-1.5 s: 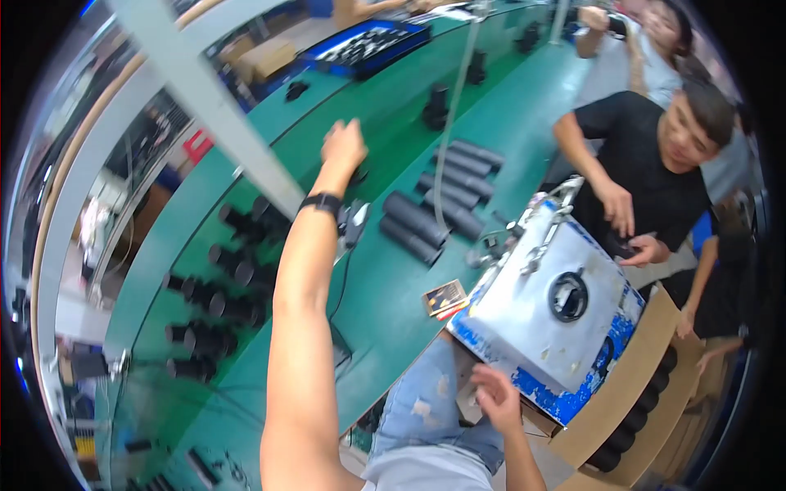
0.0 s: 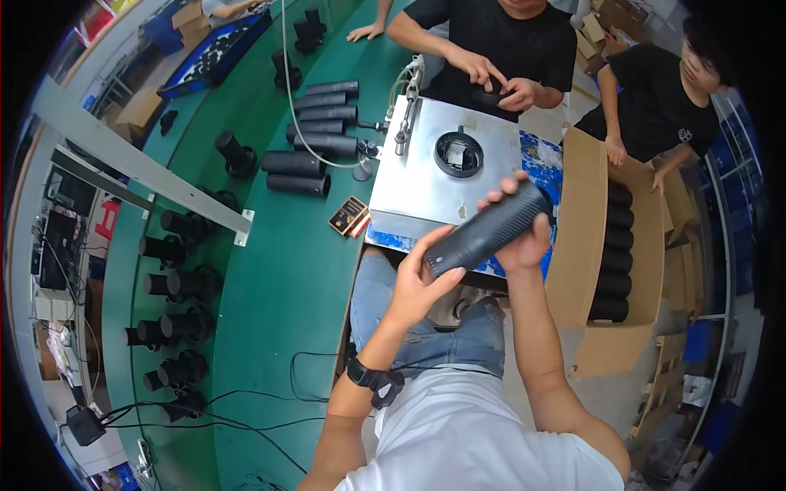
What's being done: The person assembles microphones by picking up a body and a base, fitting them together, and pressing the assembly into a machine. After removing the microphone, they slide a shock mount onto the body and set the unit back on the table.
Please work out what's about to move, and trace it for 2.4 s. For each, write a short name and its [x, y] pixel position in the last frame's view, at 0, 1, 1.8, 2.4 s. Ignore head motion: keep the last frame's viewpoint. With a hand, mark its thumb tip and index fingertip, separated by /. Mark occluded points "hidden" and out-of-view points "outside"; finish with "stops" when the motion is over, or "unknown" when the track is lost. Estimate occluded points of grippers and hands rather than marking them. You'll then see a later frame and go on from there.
black cylindrical microphone body: [488, 230] [500, 160] [471, 142] [478, 84]
black ring-shaped shock mount: [458, 155] [458, 155] [458, 155] [407, 112]
left hand: [461, 274]/[448, 232] [469, 210]/[460, 182] [374, 119]/[365, 126] [368, 165]/[339, 130]
right hand: [544, 223]/[518, 177] [530, 168]/[530, 128] [461, 137]/[473, 125] [475, 81]/[468, 54]

